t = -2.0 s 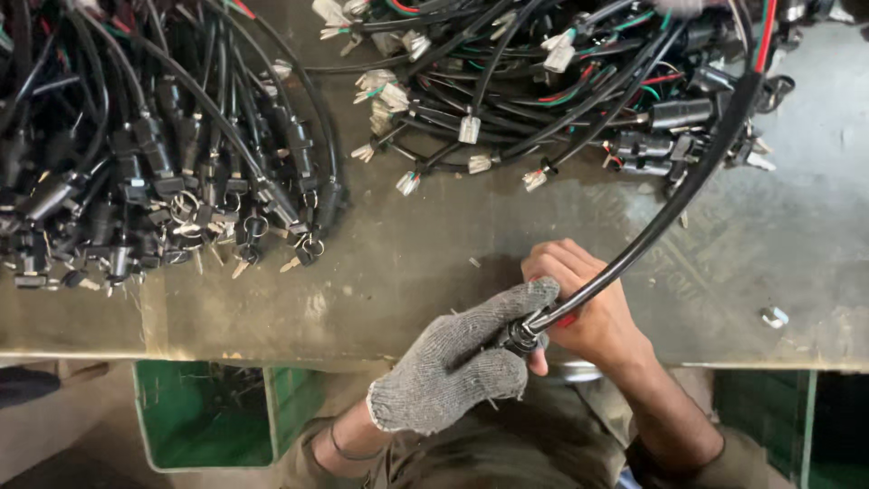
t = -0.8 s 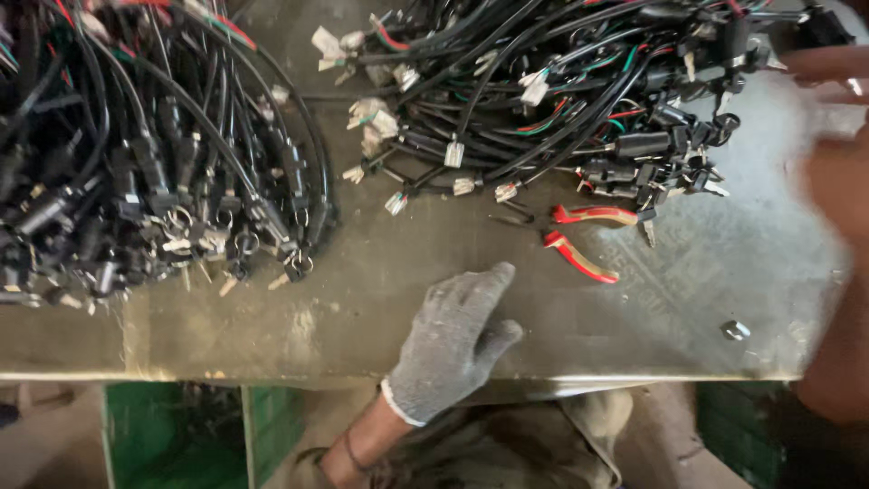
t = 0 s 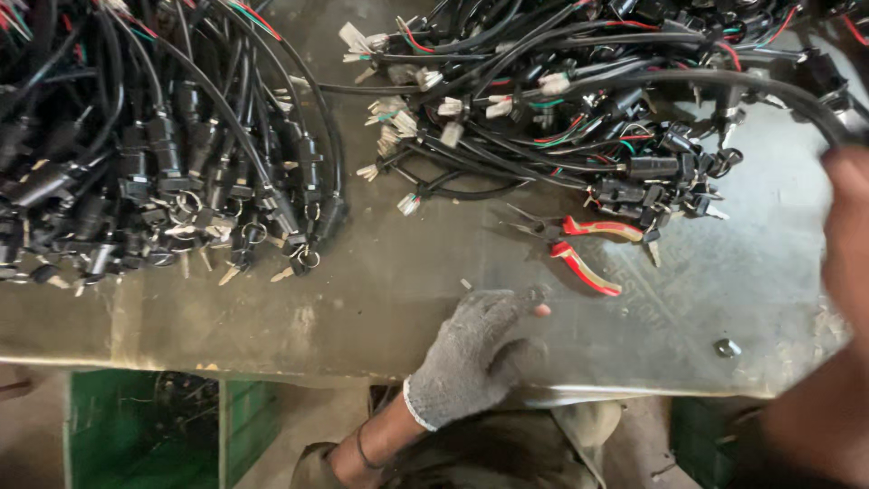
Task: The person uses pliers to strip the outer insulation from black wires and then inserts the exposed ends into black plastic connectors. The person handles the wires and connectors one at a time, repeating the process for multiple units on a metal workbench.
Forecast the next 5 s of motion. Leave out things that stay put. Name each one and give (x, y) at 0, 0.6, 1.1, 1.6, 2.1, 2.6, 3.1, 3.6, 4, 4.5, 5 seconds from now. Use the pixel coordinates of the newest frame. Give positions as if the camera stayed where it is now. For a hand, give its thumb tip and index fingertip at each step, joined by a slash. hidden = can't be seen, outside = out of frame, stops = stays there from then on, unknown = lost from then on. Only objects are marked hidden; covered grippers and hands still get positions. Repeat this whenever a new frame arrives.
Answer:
red and yellow handled pliers: (576, 244) (567, 242) (561, 326) (532, 308) (581, 243) (581, 243) (581, 243) (560, 254) (563, 304) (530, 303) (553, 253)
black ignition switch with cable: (815, 111) (422, 276) (514, 293) (523, 288) (705, 321) hidden hidden hidden hidden hidden hidden
black ignition switch with cable: hidden hidden hidden hidden hidden (616, 179) (497, 268) (432, 340) (533, 291) (516, 276) (244, 170)
left hand: (525, 347)/(537, 293) (476, 328)/(449, 272) (524, 352)/(495, 272) (514, 338)/(494, 267) (549, 379)/(521, 287) (560, 367)/(554, 293) (531, 375)/(511, 286) (492, 395)/(452, 343) (526, 360)/(504, 279) (497, 329)/(475, 262) (345, 252)/(284, 202)
right hand: (760, 217)/(806, 168) (542, 272)/(589, 226) (533, 333)/(534, 325) (523, 300)/(545, 290) (696, 258)/(695, 241) (588, 215)/(597, 175) (527, 341)/(527, 276) (537, 282)/(573, 239) (533, 326)/(529, 305) (527, 316)/(544, 297) (609, 185)/(627, 156)

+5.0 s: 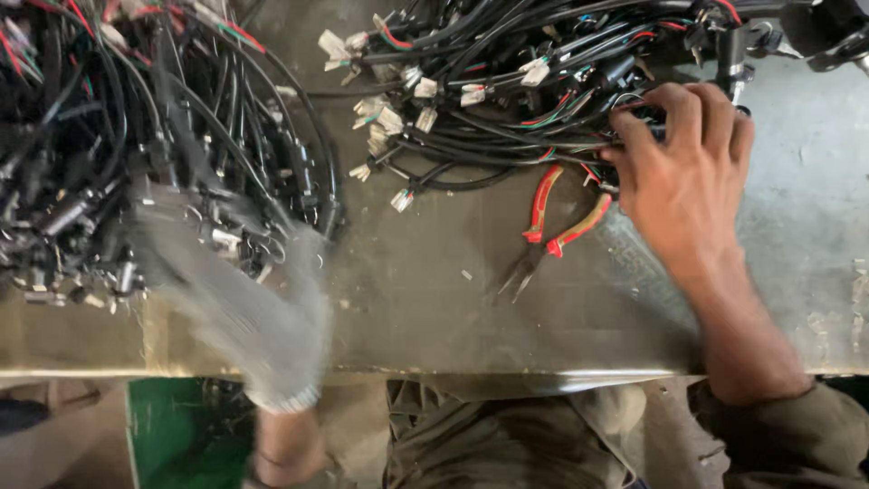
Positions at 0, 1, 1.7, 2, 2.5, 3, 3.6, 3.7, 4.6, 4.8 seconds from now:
black ignition switch with cable: (210, 183) (231, 218) stops
black ignition switch with cable: hidden (685, 166) (516, 321) (575, 291) (510, 358) (458, 312) (711, 338) (710, 225) (510, 308) (509, 315)
left hand: (338, 253)/(273, 209) (394, 268)/(335, 214) (514, 373)/(536, 363) (504, 344)/(524, 336) (543, 350)/(556, 333) (441, 322)/(466, 310) (571, 367)/(565, 347) (521, 311)/(532, 313) (516, 333)/(508, 308) (531, 334)/(502, 282)
right hand: (608, 161)/(623, 128) (677, 177)/(701, 150) (569, 294)/(547, 283) (612, 254)/(568, 284) (493, 410)/(504, 388) (514, 344)/(532, 316) outside (747, 266)/(754, 226) (535, 297)/(525, 268) (542, 308)/(528, 272)

